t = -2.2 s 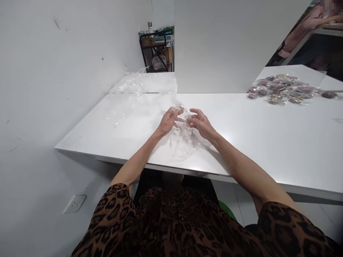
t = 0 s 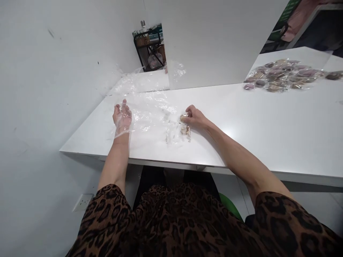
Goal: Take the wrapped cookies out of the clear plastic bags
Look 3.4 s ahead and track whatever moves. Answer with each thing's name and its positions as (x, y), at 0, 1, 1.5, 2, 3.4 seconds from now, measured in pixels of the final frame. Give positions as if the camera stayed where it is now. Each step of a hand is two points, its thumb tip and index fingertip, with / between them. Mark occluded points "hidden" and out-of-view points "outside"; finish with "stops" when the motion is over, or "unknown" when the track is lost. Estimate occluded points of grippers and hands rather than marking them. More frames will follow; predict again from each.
clear plastic bag: (146, 106) (143, 124) (142, 132) (143, 133) (164, 105)
wrapped cookies: (185, 126) (182, 131) (223, 114) (251, 84) hidden
right hand: (183, 119)/(186, 113) (181, 134)/(187, 128) (220, 111)/(228, 108) (233, 82)/(240, 84) (184, 86)/(195, 85)

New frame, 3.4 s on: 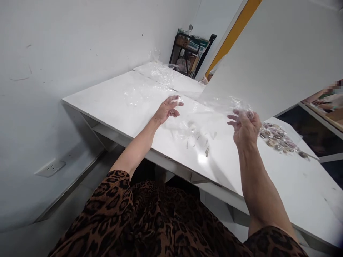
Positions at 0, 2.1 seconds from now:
clear plastic bag: (206, 114) (174, 64)
left hand: (179, 100)/(180, 96) (170, 67)/(157, 57)
right hand: (239, 110)/(244, 114) (192, 125)/(190, 125)

